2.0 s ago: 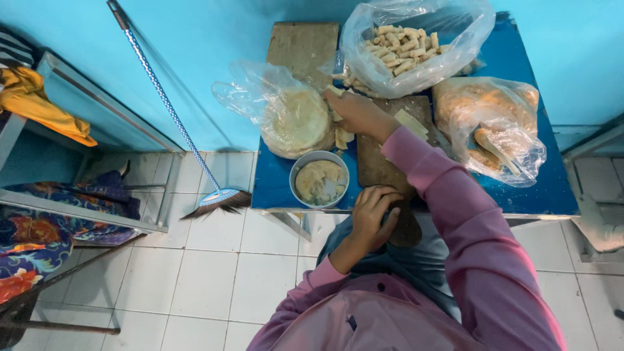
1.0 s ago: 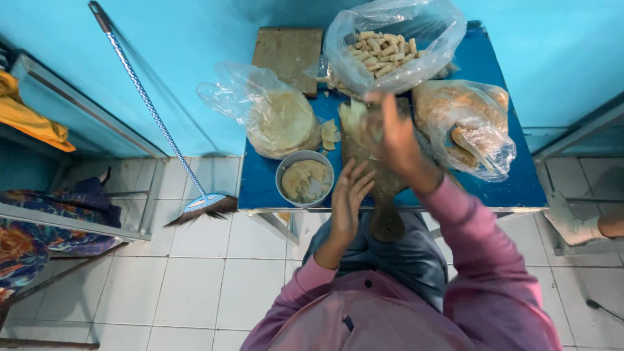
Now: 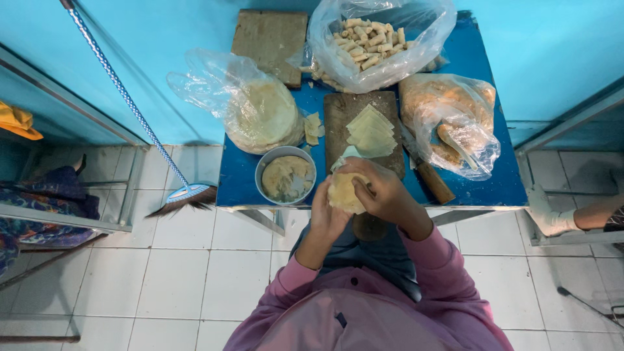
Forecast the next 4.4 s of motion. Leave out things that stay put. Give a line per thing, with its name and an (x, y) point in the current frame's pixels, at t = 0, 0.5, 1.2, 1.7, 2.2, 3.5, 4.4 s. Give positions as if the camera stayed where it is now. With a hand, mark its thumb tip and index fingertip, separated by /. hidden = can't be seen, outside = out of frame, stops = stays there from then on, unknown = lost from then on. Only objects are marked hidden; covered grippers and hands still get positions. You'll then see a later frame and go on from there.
stack of cut pastry wrappers: (345, 190) (341, 188) (334, 187) (332, 186) (335, 187) (332, 189) (329, 190)
left hand: (327, 176)/(347, 167) (325, 174)/(346, 166) (317, 182)/(347, 175) (316, 181)/(347, 174) (319, 181)/(350, 175) (315, 182)/(347, 177) (312, 184)/(336, 177)
right hand: (355, 181)/(347, 160) (349, 190)/(341, 173) (387, 143)/(394, 119) (381, 161)/(376, 143) (365, 155)/(356, 137) (379, 150)/(380, 130) (336, 189)/(334, 174)

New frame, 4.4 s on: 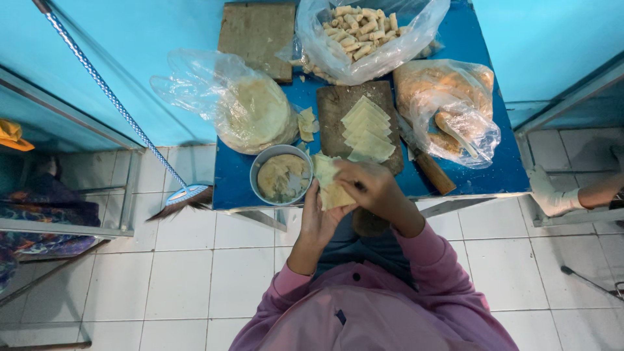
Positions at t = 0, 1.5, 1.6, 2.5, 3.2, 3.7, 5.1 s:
stack of cut pastry wrappers: (332, 184) (335, 183) (336, 187) (350, 207) (323, 207) hidden (303, 129)
thin pale pastry wrapper: hidden hidden hidden hidden (362, 209) (407, 191) (365, 168)
left hand: (315, 179)/(339, 170) (314, 187)/(345, 176) (317, 188)/(342, 176) (340, 205)/(359, 200) (334, 208)/(332, 197) (325, 142)/(315, 110) (345, 188)/(336, 174)
right hand: (340, 183)/(336, 168) (338, 206)/(343, 177) (343, 203)/(346, 175) (360, 203)/(362, 175) (373, 204)/(372, 172) (406, 185)/(418, 160) (387, 165)/(401, 144)

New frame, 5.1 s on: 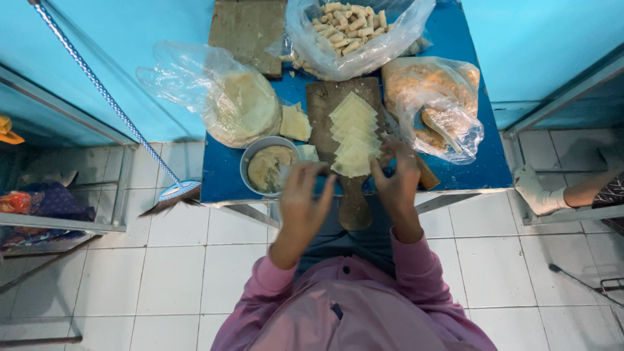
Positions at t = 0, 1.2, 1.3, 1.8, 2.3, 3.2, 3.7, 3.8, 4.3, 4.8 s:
small round bowl of paste: (270, 166) (306, 199) (300, 203) (275, 216) (279, 216) (282, 216) (275, 210) (272, 210) (273, 209) (277, 203)
left hand: (329, 180)/(321, 166) (275, 220)/(272, 170) (272, 221)/(265, 176) (258, 237)/(244, 197) (252, 232)/(244, 196) (258, 225)/(248, 192) (253, 220)/(241, 188) (252, 218)/(238, 187) (259, 218)/(244, 186) (259, 210)/(249, 180)
right hand: (373, 158)/(386, 137) (347, 216)/(362, 158) (349, 222)/(350, 163) (294, 264)/(292, 217) (305, 261)/(300, 221) (305, 239)/(312, 222) (313, 243)/(297, 206) (307, 247)/(299, 208) (298, 234)/(296, 201) (316, 224)/(297, 205)

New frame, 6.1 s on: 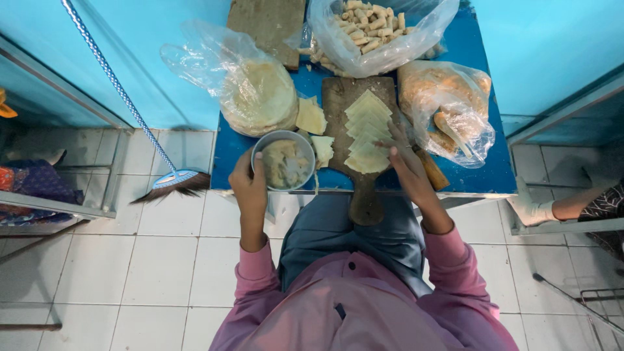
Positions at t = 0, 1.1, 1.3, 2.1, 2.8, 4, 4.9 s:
left hand: (258, 155)/(258, 147) (358, 165)/(361, 154) (357, 165)/(363, 152) (366, 168)/(368, 155) (368, 167)/(371, 156) (372, 139)/(367, 123) (369, 139)/(367, 123)
right hand: (391, 151)/(377, 144) (397, 150)/(404, 134) (397, 151)/(397, 137) (380, 156)/(387, 139) (382, 166)/(375, 144) (380, 132)/(381, 108) (385, 127)/(383, 95)

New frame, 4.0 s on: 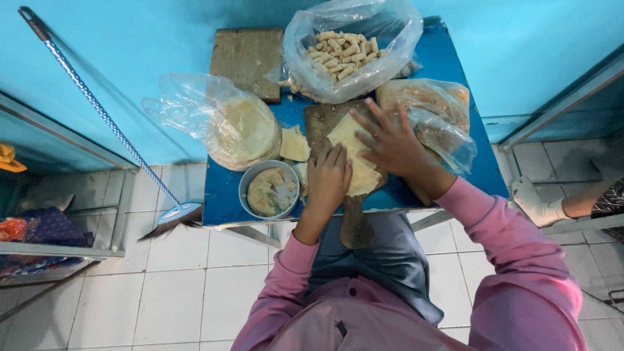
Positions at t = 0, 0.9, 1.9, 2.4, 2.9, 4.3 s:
right hand: (356, 156)/(355, 133) (362, 150)/(356, 120) (352, 131)/(341, 123) (354, 151)/(349, 123) (346, 135)/(346, 105) (374, 172)/(387, 156)

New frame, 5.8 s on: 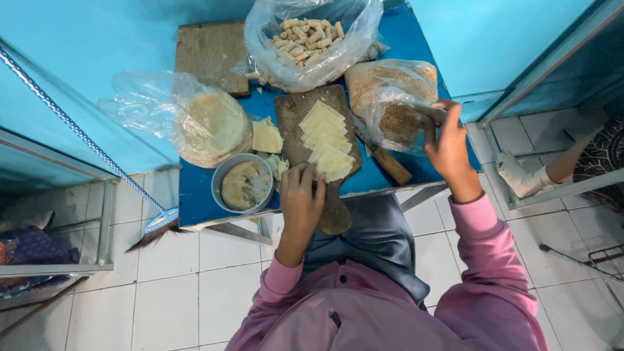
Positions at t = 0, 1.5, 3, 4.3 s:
pale plastic spoon: (425, 111) (353, 159) (407, 135) (407, 135)
left hand: (322, 177)/(315, 164) (318, 175)/(308, 165) (325, 171)/(328, 163) (324, 170)/(325, 164)
right hand: (428, 118)/(439, 105) (370, 155)/(386, 146) (346, 165)/(356, 143) (330, 173)/(339, 150)

